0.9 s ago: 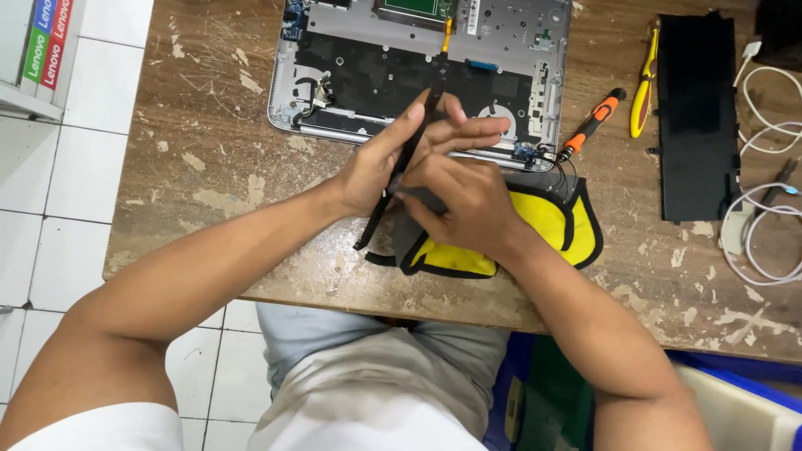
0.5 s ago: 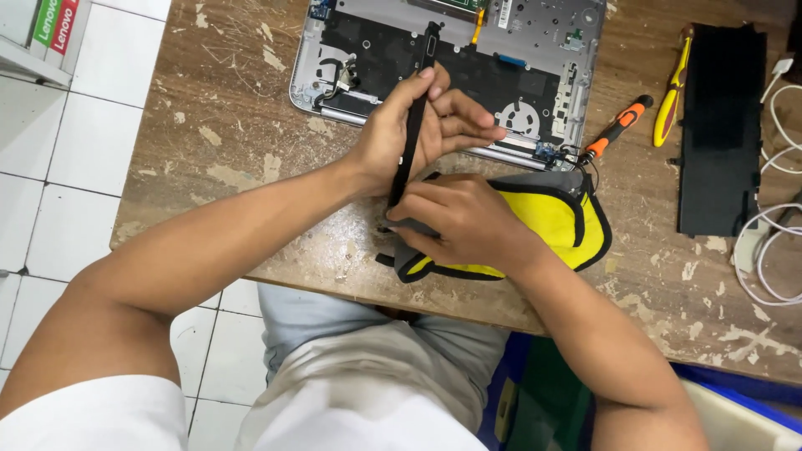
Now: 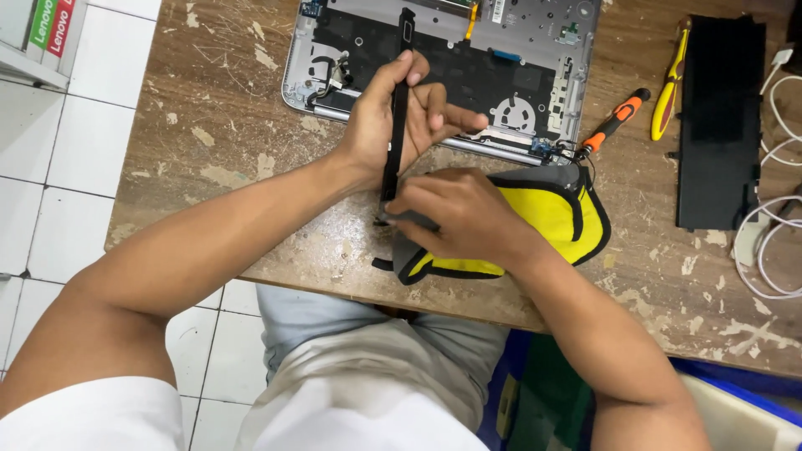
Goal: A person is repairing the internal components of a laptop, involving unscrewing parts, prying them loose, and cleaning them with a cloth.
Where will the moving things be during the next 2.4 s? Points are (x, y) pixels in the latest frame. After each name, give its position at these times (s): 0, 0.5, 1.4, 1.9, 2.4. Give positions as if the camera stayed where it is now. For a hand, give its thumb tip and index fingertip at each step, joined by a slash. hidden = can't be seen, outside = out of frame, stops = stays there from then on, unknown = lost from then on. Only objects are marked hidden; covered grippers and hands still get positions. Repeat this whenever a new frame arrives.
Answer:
long black laptop speaker bar: (399, 115) (395, 117) (414, 174) (421, 161) (410, 179)
yellow and gray cleaning cloth: (536, 215) (534, 215) (465, 233) (473, 228) (479, 227)
left hand: (409, 58)/(415, 88) (402, 58)/(408, 91) (454, 106)/(499, 75) (458, 103)/(490, 59) (469, 153)/(491, 84)
right hand: (395, 216)/(395, 210) (397, 198)/(403, 190) (444, 133)/(447, 128) (457, 126)/(463, 120) (466, 117)/(473, 110)

